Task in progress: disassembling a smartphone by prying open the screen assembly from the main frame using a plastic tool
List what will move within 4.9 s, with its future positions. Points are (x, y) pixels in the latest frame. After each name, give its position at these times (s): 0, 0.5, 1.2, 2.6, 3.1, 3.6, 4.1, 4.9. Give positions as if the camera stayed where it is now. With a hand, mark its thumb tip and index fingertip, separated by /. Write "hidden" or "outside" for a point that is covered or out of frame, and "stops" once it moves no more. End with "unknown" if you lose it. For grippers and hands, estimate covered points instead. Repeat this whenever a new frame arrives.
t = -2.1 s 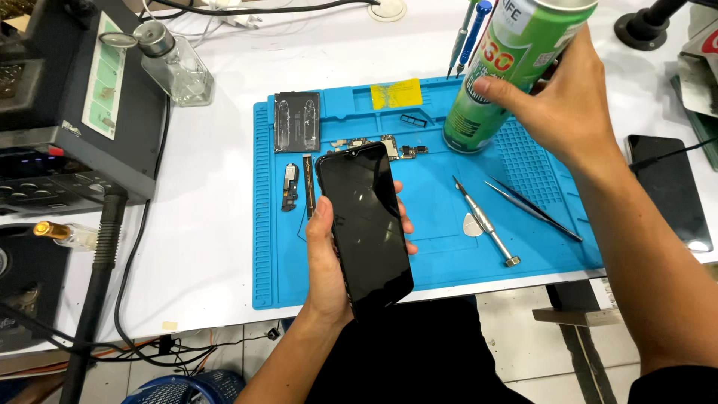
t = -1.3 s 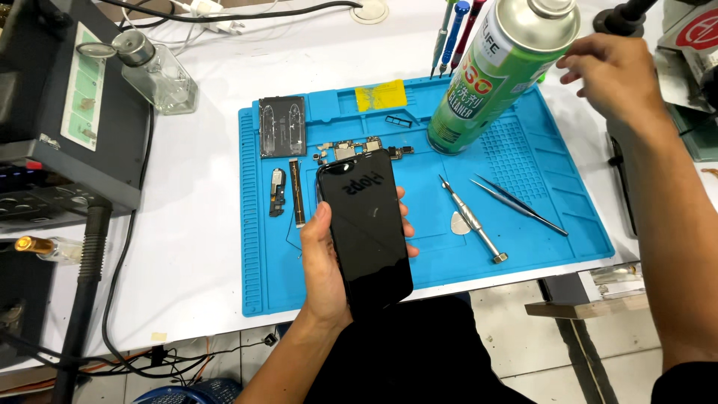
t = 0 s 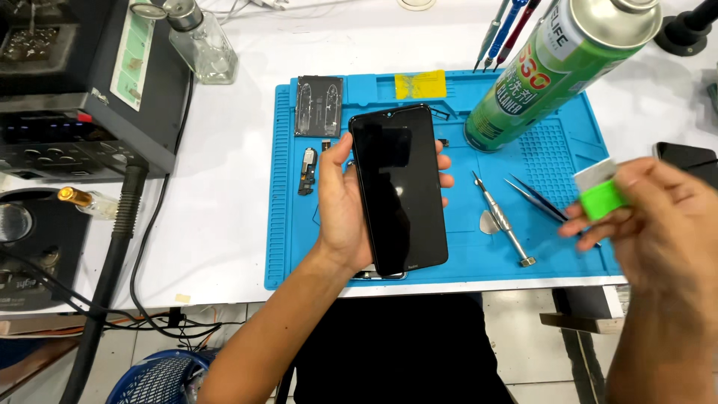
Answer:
black phone screen assembly: (399, 190) (418, 194) (444, 194) (444, 197) (442, 198) stops
green-handled pry blade: (600, 193) (504, 245) (514, 238) (499, 247) (493, 244) (489, 235) stops
left hand: (348, 132)/(437, 140) (381, 126)/(451, 141) (413, 125)/(478, 143) (417, 123)/(480, 149) (416, 130)/(474, 150) (413, 130)/(471, 151) (411, 129)/(469, 147) (407, 132)/(463, 133)
right hand: (616, 173)/(608, 192) (486, 246)/(488, 247) (498, 241)/(497, 237) (487, 238)/(500, 259) (479, 240)/(485, 247) (477, 227)/(483, 236) (478, 235)/(488, 238) (478, 228)/(487, 244)

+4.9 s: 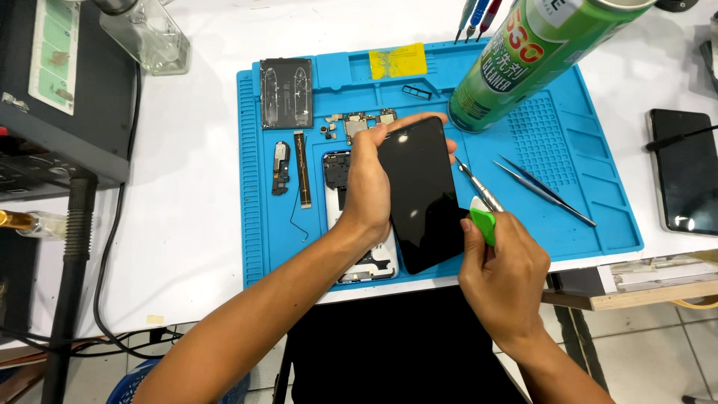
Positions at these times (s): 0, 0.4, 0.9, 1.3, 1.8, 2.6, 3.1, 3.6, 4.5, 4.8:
right hand: (467, 221)/(477, 237) (467, 215)/(478, 235) (464, 219)/(481, 242) (467, 218)/(470, 219) (469, 219)/(481, 238) (468, 224)/(472, 229) (466, 217)/(468, 222) (463, 214)/(486, 243) (470, 226)/(501, 248) (466, 221)/(488, 245)

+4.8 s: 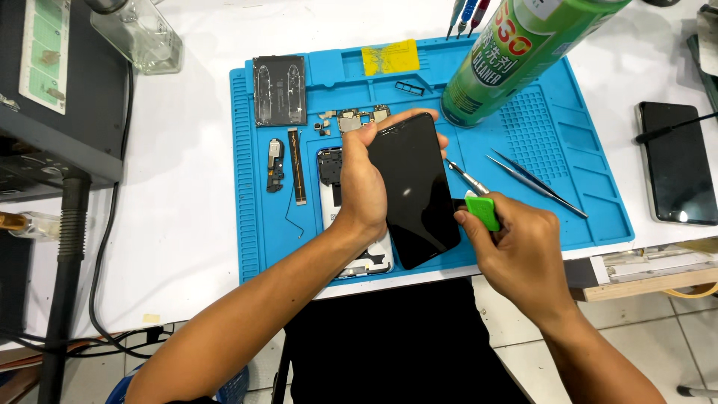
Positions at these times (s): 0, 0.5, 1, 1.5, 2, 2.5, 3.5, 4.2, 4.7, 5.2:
green-handled pry blade: (479, 211) (477, 205) (473, 196) (476, 187) (475, 195) (473, 190) (477, 175) (475, 185) (472, 175) (475, 165)
left hand: (371, 121)/(438, 118) (370, 126)/(432, 109) (368, 124)/(430, 109) (373, 121)/(436, 107) (375, 122)/(437, 108) (372, 125)/(436, 110) (376, 121)/(441, 107) stops
right hand: (459, 213)/(481, 236) (463, 203)/(465, 210) (457, 193)/(462, 201) (455, 191)/(463, 208) (459, 196)/(459, 206) (459, 184)/(458, 197) (459, 176)/(459, 193) (460, 183)/(468, 205) (459, 171)/(457, 182) (453, 169)/(454, 178)

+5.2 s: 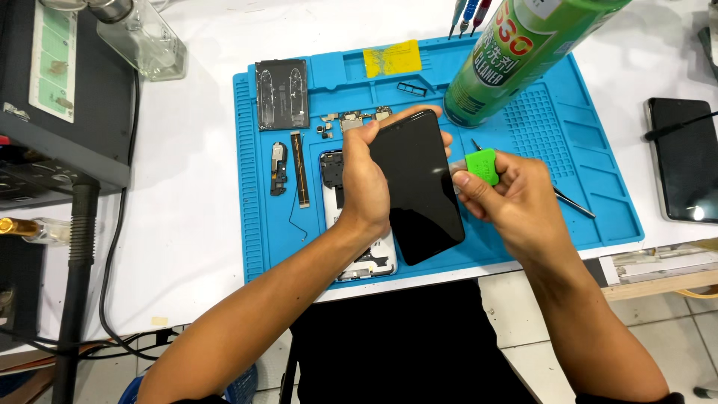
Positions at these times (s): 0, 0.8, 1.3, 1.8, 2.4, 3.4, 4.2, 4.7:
green-handled pry blade: (477, 167) (469, 173) (467, 162) (477, 153) (471, 159) (470, 148) (476, 155) (468, 153)
left hand: (377, 122)/(439, 106) (370, 123)/(432, 104) (370, 128)/(433, 107) (378, 125)/(443, 108) (374, 117)/(429, 96) (366, 120)/(419, 106) (375, 116)/(427, 112) (373, 121)/(424, 113)
right hand: (454, 171)/(456, 180) (455, 168)/(456, 181) (455, 157)/(454, 169) (452, 160)/(455, 170) (457, 163)/(468, 181) (450, 150)/(454, 163) (456, 159)/(474, 190) (457, 147)/(466, 176)

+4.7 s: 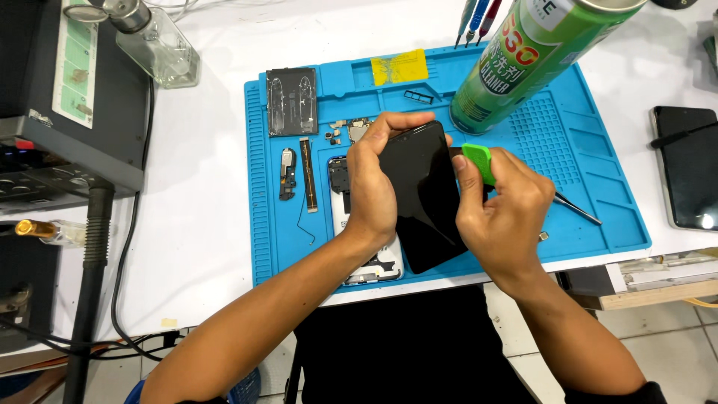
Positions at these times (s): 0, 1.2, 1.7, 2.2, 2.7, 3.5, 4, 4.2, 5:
green-handled pry blade: (475, 160) (482, 148) (488, 146) (481, 149) (477, 147) (485, 138) (490, 146) (494, 150) (498, 172)
left hand: (382, 129)/(432, 122) (382, 131)/(430, 120) (389, 128)/(443, 124) (389, 137)/(438, 126) (386, 137)/(436, 129) (392, 137)/(442, 130) (394, 139)/(444, 129) (399, 139)/(448, 132) (402, 142)/(453, 137)
right hand: (464, 155)/(473, 184) (464, 144)/(464, 157) (468, 161)/(459, 155) (461, 149)/(465, 162) (459, 144)/(468, 163) (461, 146)/(475, 160) (463, 145)/(482, 169) (466, 150)/(476, 167) (470, 173)/(486, 210)

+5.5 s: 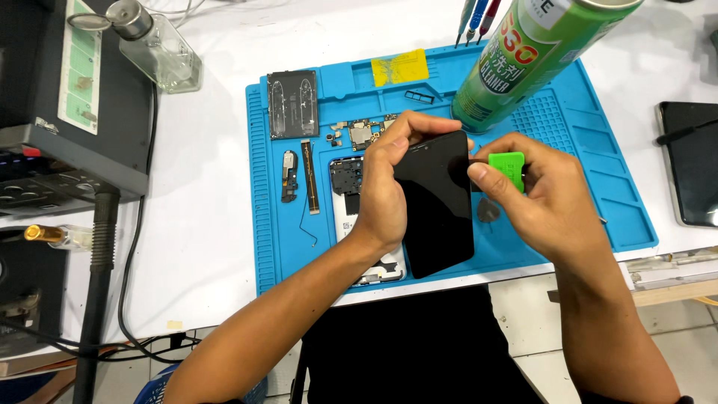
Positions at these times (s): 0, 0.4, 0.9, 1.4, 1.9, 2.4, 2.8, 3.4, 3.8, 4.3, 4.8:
green-handled pry blade: (501, 169) (497, 174) (500, 188) (500, 204) (500, 218) (514, 234) (507, 228) (498, 227) (496, 230) (490, 229) (495, 220)
left hand: (405, 141)/(455, 133) (402, 142)/(453, 134) (405, 141)/(454, 134) (404, 140)/(454, 136) (405, 139)/(454, 136) (403, 138)/(454, 135) (400, 138)/(450, 132) (394, 137)/(445, 131) stops
right hand: (472, 166)/(476, 172) (468, 175)/(488, 200) (471, 190)/(485, 213) (475, 209)/(490, 223) (473, 224)/(485, 236) (486, 235)/(492, 243) (485, 234)/(499, 249) (477, 228)/(481, 245) (476, 229)/(485, 244) (474, 225)/(481, 233) (470, 228)/(500, 247)

